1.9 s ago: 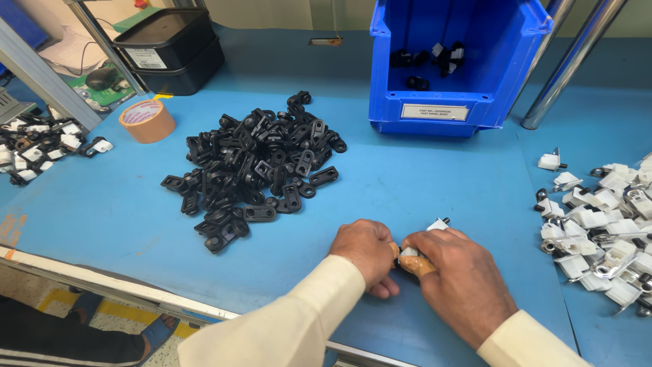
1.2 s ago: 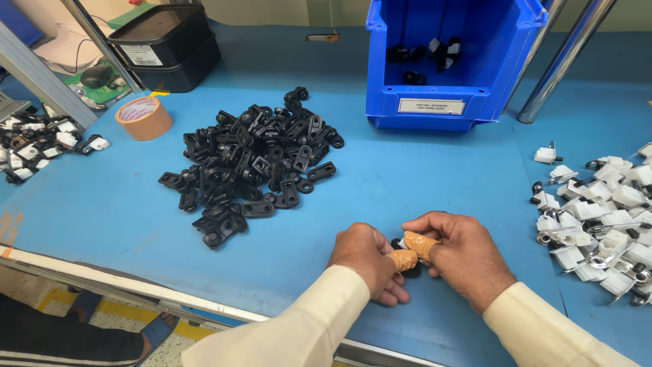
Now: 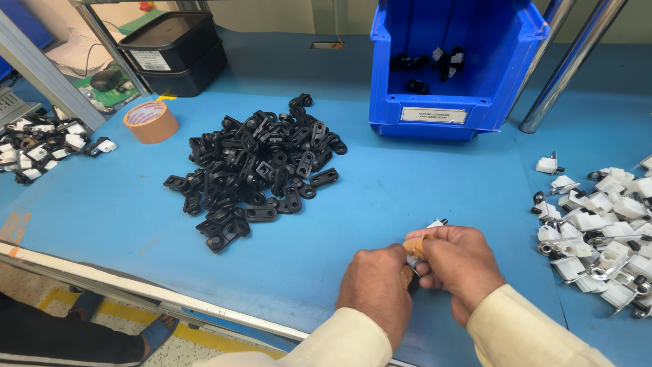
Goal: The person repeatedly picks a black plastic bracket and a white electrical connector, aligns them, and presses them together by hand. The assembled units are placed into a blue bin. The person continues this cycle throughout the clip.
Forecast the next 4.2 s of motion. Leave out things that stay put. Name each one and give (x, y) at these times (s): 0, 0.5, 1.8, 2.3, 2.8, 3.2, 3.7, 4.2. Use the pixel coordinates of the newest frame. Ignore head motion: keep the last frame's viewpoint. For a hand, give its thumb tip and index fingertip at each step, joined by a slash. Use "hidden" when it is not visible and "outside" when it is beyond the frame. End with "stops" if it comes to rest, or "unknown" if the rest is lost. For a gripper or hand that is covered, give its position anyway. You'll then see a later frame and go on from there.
black plastic bracket: (413, 279) (394, 266) (410, 265) (408, 262) (407, 263) (422, 260) (422, 245) (431, 266)
white connector with metal tab: (413, 261) (394, 259) (404, 257) (402, 254) (411, 264) (424, 255) (422, 236) (424, 249)
left hand: (397, 279)/(404, 267) (407, 276)/(391, 273) (410, 280)/(402, 251) (398, 273)/(395, 244) (405, 284)/(403, 242) (404, 261)/(410, 256) (412, 253)/(415, 250) (413, 270)/(417, 260)
right hand: (419, 244)/(409, 243) (408, 250)/(400, 245) (426, 278)/(422, 274) (431, 264)/(418, 267) (436, 266)/(425, 263) (460, 230)/(437, 248) (438, 253)/(427, 249) (441, 251)/(433, 255)

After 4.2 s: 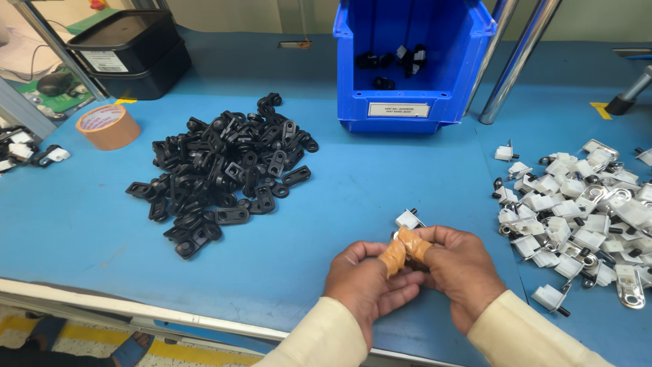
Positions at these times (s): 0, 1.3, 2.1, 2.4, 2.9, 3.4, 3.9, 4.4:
black plastic bracket: (405, 255) (399, 260) (407, 257) (404, 259) (398, 265) (374, 254) (405, 55) hidden
white connector with metal tab: (398, 239) (409, 258) (410, 261) (410, 256) (396, 256) (372, 248) (397, 59) hidden
left hand: (389, 260)/(392, 250) (404, 273)/(400, 263) (399, 283)/(396, 251) (403, 279)/(400, 253) (387, 275)/(383, 257) (355, 272)/(358, 252) (357, 273)/(354, 263) (304, 173)/(305, 155)
right hand: (414, 240)/(406, 244) (431, 270)/(413, 244) (427, 268)/(417, 246) (426, 257)/(419, 244) (423, 249)/(413, 251) (396, 244)/(387, 242) (444, 104)/(443, 99) (413, 226)/(415, 210)

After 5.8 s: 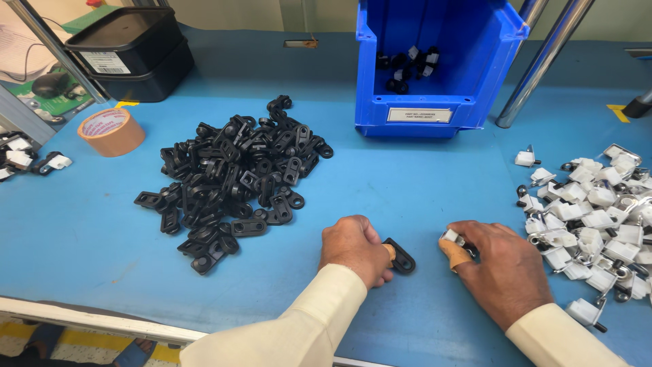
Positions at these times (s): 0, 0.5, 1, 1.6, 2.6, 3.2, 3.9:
black plastic bracket: (399, 257) (428, 262) (419, 258) (416, 259) (421, 263) (427, 265) (413, 257)
white connector with metal tab: (453, 239) (435, 243) (428, 245) (422, 248) (424, 243) (427, 249) (414, 246)
left hand: (382, 249)/(376, 249) (414, 264)/(407, 272) (405, 257)/(406, 264) (399, 241)/(405, 249) (391, 243)/(401, 251) (411, 282)/(411, 252) (412, 259)/(402, 240)
right hand: (444, 250)/(452, 227) (438, 254)/(436, 236) (431, 262)/(429, 228) (421, 258)/(418, 232) (422, 246)/(411, 234) (429, 235)/(421, 233) (425, 239)/(419, 238)

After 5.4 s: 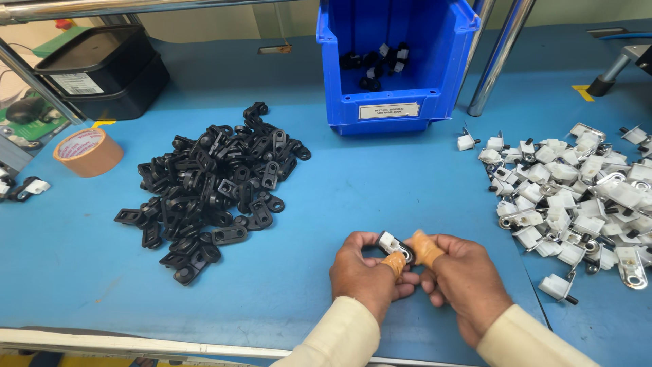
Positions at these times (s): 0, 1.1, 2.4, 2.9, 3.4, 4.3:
black plastic bracket: (398, 248) (406, 237) (405, 246) (405, 244) (409, 245) hidden
white connector with metal tab: (392, 245) (407, 230) (410, 245) (409, 243) (415, 249) hidden
left hand: (397, 257)/(383, 239) (399, 252)/(406, 242) (410, 260)/(401, 255) (417, 254)/(407, 257) (424, 265)/(403, 235) (294, 224)/(289, 214)
right hand: (422, 248)/(410, 251) (429, 242)/(415, 236) (422, 227)/(416, 237) (430, 237)/(415, 228) (428, 237)/(416, 231) (479, 198)/(463, 187)

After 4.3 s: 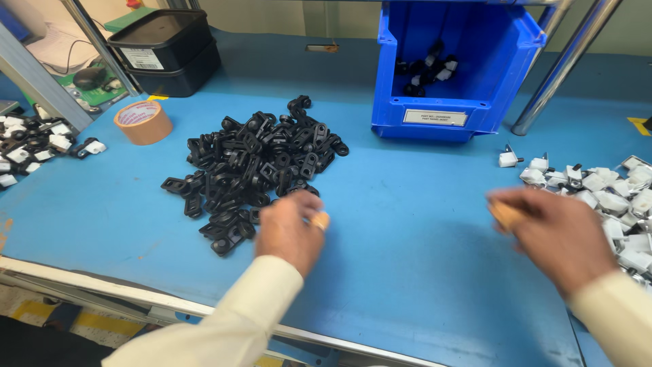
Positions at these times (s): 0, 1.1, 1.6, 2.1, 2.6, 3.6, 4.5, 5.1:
black plastic bracket: hidden (320, 211) (392, 263) (394, 267) (412, 268) (418, 260) (411, 258) (418, 264)
white connector with metal tab: hidden (543, 287) (467, 248) (458, 238) (460, 234) (435, 248) (425, 241) (425, 243)
left hand: (322, 218)/(318, 207) (314, 220)/(317, 197) (377, 264)/(378, 250) (379, 263)/(375, 255) (405, 259)/(391, 255) (409, 260)/(408, 268) (403, 270)/(402, 268) (401, 246)/(405, 265)
right hand: (513, 219)/(497, 206) (544, 305)/(554, 292) (460, 262)/(466, 234) (452, 255)/(452, 227) (455, 250)/(461, 228) (431, 266)/(435, 234) (423, 248)/(420, 233) (425, 251)/(417, 236)

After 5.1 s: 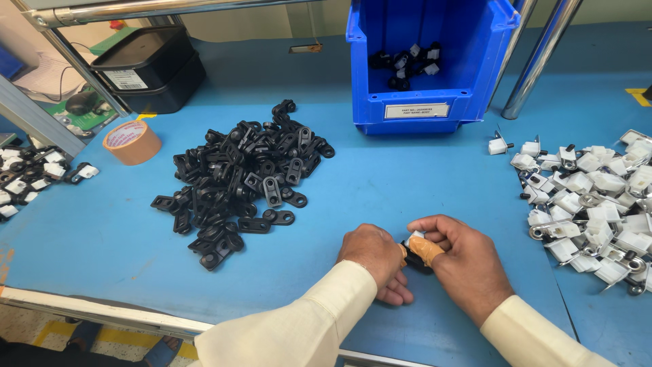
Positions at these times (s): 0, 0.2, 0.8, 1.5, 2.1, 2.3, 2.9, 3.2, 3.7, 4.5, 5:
black plastic bracket: (414, 259) (414, 261) (410, 263) (413, 263) (409, 261) (409, 262) (416, 268) (413, 266) (407, 259) (409, 264) (401, 254)
left hand: (395, 242)/(400, 262) (399, 256)/(393, 268) (388, 251)/(396, 253) (399, 264)/(397, 263) (401, 262)/(400, 267) (388, 246)/(399, 257) (403, 268)/(410, 262) (405, 268)/(408, 270) (403, 267)/(398, 268) (401, 259)/(398, 266) (394, 248)/(398, 253)

